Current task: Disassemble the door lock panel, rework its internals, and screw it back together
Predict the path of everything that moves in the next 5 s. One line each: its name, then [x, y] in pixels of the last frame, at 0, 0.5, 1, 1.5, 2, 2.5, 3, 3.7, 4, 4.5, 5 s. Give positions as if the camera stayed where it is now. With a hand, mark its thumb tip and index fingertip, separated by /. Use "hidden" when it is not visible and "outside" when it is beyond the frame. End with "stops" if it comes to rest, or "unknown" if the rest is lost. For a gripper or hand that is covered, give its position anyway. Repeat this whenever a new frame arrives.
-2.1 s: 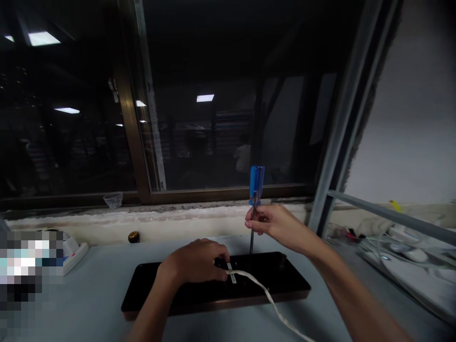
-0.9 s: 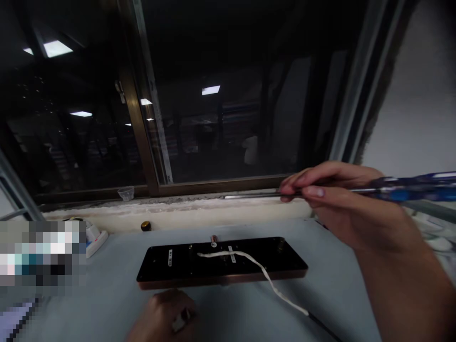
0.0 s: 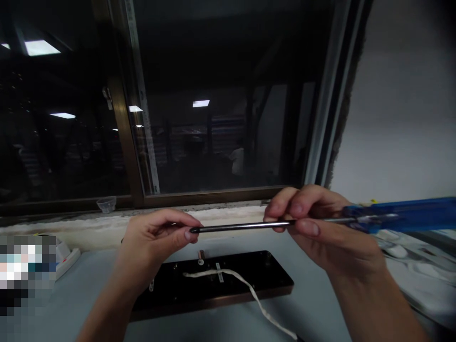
blue-handled screwdriver: [346, 220] [344, 220] [331, 218] [309, 207] [273, 221] [275, 222] [277, 222] [252, 217] [259, 217] [256, 221] [261, 222]
left hand: [197, 230]/[195, 227] [194, 229]/[193, 227] [204, 248]/[204, 244] [237, 274]/[241, 264] [239, 293]/[247, 300] [239, 294]/[247, 301] [240, 295]/[246, 301] [241, 297]/[247, 303] stops
right hand: [297, 222]/[297, 214] [292, 223]/[291, 216] [276, 224]/[275, 215] [269, 228]/[272, 228] [257, 241]/[255, 237] [258, 244]/[254, 240] [258, 244]/[255, 240] [236, 241]/[248, 246] [251, 249]/[253, 245] [245, 250]/[244, 248] [245, 244]/[242, 245]

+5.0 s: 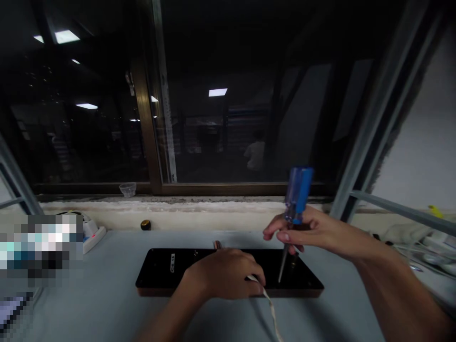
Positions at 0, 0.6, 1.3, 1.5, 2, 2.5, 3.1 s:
blue-handled screwdriver: [293, 217] [283, 212] [291, 214] [289, 214] [316, 203] [324, 199] [310, 199]
left hand: [262, 292]/[267, 294] [251, 279]/[256, 280] [159, 335]/[171, 331] outside [161, 339]/outside [160, 335]/[169, 340] [162, 339]/outside
right hand: [274, 238]/[267, 239] [262, 226]/[289, 231] [280, 244]/[281, 243] [274, 244]/[284, 242] [293, 231]/[297, 236] [297, 226]/[297, 231] [284, 227]/[286, 230]

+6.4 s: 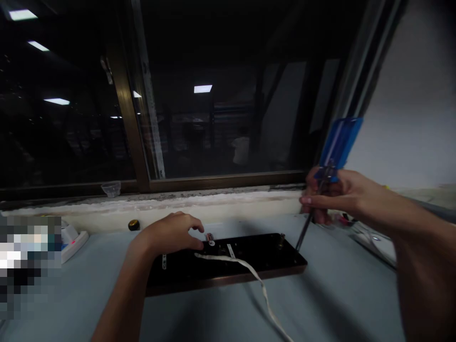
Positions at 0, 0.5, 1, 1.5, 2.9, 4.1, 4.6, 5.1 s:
blue-handled screwdriver: [325, 178] [301, 190] [314, 196] [313, 195] [309, 198] [385, 160] [392, 162] [393, 164]
left hand: [202, 246]/[204, 235] [191, 245]/[195, 251] [187, 247]/[196, 253] [186, 246]/[196, 252] [188, 247]/[193, 254] [186, 252]/[192, 256] [188, 255]/[194, 245] unknown
right hand: [296, 203]/[312, 193] [285, 208]/[297, 198] [305, 223]/[301, 220] [301, 229]/[298, 219] [303, 228]/[297, 223] [342, 170]/[341, 171] [353, 167]/[351, 167] [352, 169]/[348, 169]

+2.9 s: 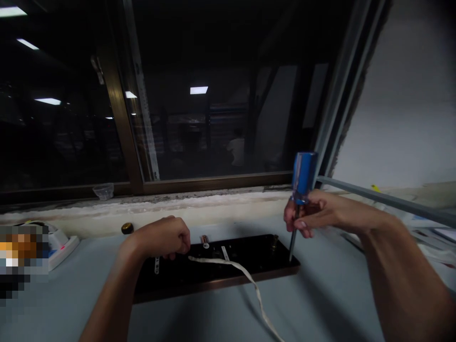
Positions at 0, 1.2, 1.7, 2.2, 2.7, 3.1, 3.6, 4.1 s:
blue-handled screwdriver: [299, 199] [369, 161] [375, 163] [376, 166] [377, 169] [413, 172] [386, 178] [340, 179]
left hand: [180, 250]/[186, 257] [178, 255]/[184, 259] [180, 259]/[186, 248] unknown
right hand: [294, 229]/[288, 224] [329, 171]/[328, 171] [340, 168]/[338, 168] [338, 171]/[335, 170] [334, 170]/[329, 172] [433, 150]/[389, 158] [418, 167]/[400, 164] [331, 149]/[333, 160]

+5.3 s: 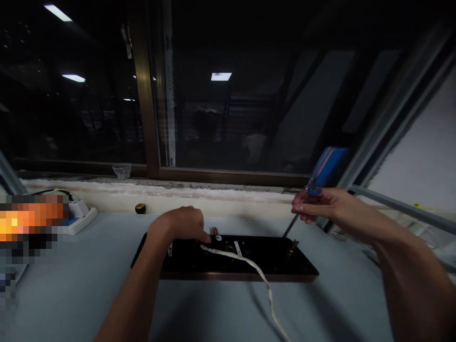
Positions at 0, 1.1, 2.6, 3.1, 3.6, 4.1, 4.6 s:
blue-handled screwdriver: [313, 189] [312, 186] [339, 173] [355, 270] outside [175, 329] [174, 339]
left hand: [209, 241]/[199, 242] [207, 238]/[199, 240] [205, 240]/[199, 241] [189, 229]/[189, 233] [154, 235]/[156, 241] [156, 241]/[162, 242] [155, 249]/[159, 239]
right hand: [291, 205]/[293, 206] [287, 199]/[294, 200] [312, 190]/[313, 189] [307, 289]/[297, 292] outside [186, 340]/[168, 328] [256, 333]/[227, 325]

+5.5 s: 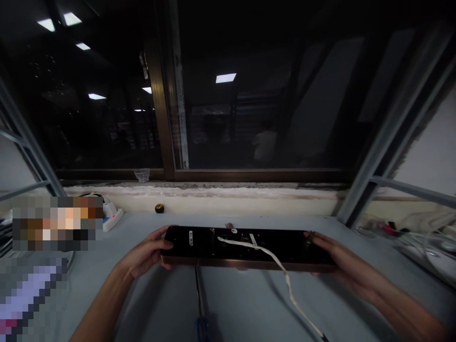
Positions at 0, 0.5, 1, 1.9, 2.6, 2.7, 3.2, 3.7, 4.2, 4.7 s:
blue-handled screwdriver: [201, 317] [201, 317] [201, 317] [201, 317] [245, 280] [246, 284] [254, 276] [247, 269] [245, 264] [245, 257]
black door lock panel with white cable: [246, 247] [243, 237] [240, 231] stops
left hand: [175, 246]/[178, 228] [180, 231]/[178, 218] [187, 225]/[183, 212] [187, 267]/[211, 272] [222, 286]/[221, 288] [222, 285]/[222, 285] [215, 275]/[216, 273] [198, 264]/[202, 264] [192, 262]/[194, 260] [193, 246]/[195, 249]
right hand: [304, 239]/[297, 232] [303, 224]/[295, 219] [295, 223]/[289, 216] [311, 223]/[305, 216] [266, 288]/[260, 274] [266, 292]/[259, 277] [278, 283]/[270, 274] [271, 272]/[267, 267] [273, 269]/[267, 260] [273, 262]/[268, 259]

